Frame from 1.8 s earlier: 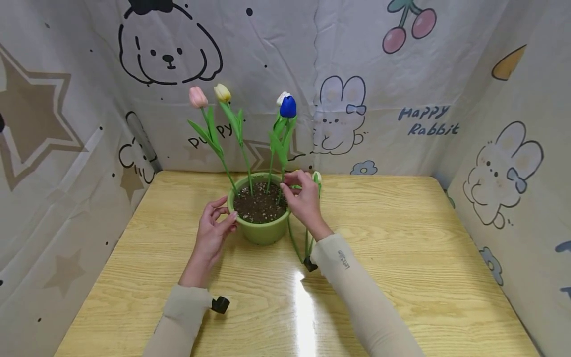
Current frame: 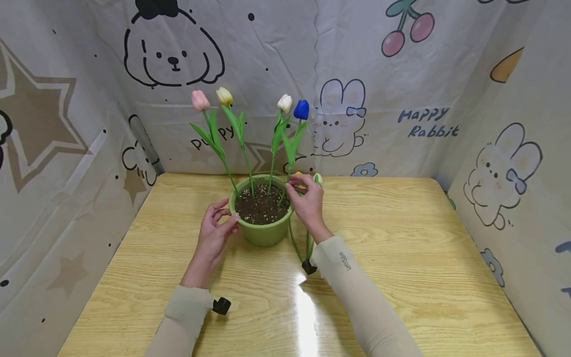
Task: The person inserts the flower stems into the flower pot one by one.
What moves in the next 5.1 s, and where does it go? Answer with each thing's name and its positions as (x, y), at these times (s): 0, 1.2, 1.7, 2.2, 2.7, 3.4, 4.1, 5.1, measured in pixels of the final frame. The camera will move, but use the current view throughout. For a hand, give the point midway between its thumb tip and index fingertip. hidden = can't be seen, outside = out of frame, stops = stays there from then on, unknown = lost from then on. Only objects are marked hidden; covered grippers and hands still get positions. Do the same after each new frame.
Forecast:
right hand: (287, 181) (286, 183) (287, 181) (291, 180) (294, 180) (317, 184) (327, 202) (316, 214)

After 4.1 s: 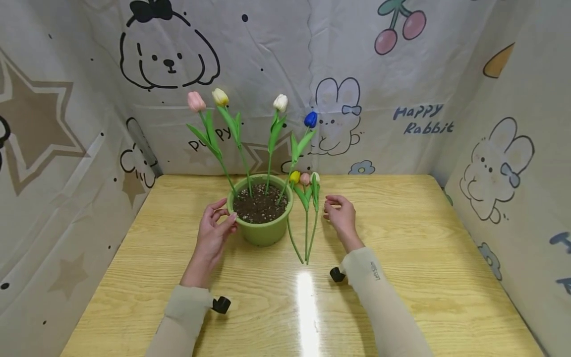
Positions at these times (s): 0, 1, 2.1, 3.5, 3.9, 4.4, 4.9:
right hand: (324, 200) (314, 213) (312, 217) (312, 221) stops

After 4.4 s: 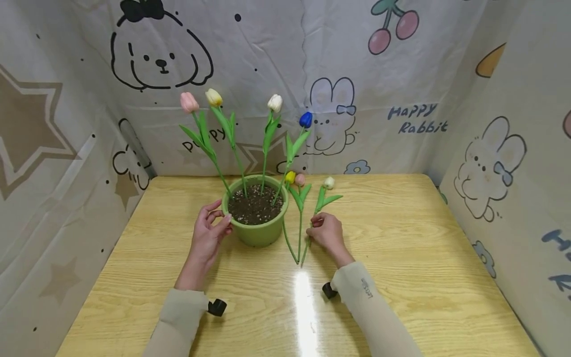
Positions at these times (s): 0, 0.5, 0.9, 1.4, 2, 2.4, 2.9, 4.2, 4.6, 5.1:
white artificial tulip: (315, 215) (314, 217) (314, 216) (315, 212) (317, 206) (319, 200) (321, 187) (316, 160) (312, 155) (298, 150)
right hand: (308, 225) (309, 225) (311, 221) (314, 213) (315, 210) (316, 205) (317, 195) (306, 177) (302, 173) (291, 169)

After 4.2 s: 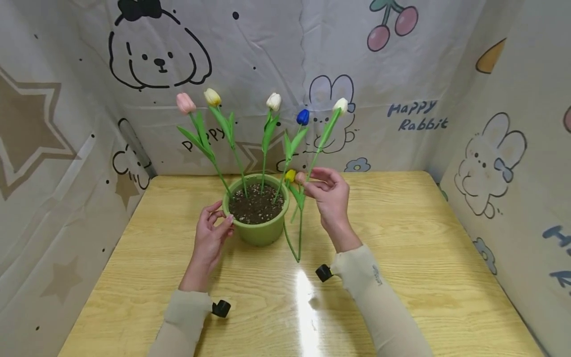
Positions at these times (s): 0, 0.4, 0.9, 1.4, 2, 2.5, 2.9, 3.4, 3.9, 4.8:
white artificial tulip: (315, 159) (311, 153) (297, 148) (291, 147) (281, 145) (277, 145) (274, 146) (268, 148) (265, 149) (263, 151)
right hand: (306, 176) (301, 171) (291, 167) (281, 163) (273, 166) (269, 168) (267, 170) (264, 172) (262, 173) (260, 176)

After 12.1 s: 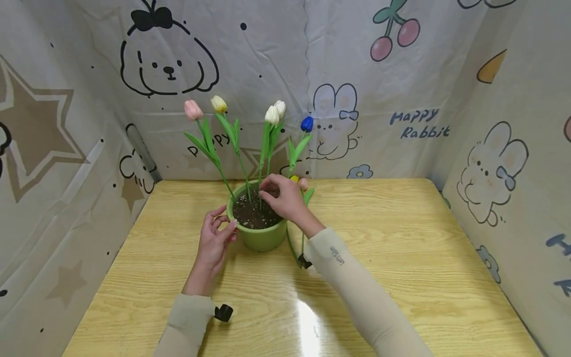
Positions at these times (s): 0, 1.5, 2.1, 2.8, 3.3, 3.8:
pink artificial tulip: (307, 200) (307, 200) (307, 200) (304, 212) stops
right hand: (260, 190) (310, 206) (305, 219) (301, 222) stops

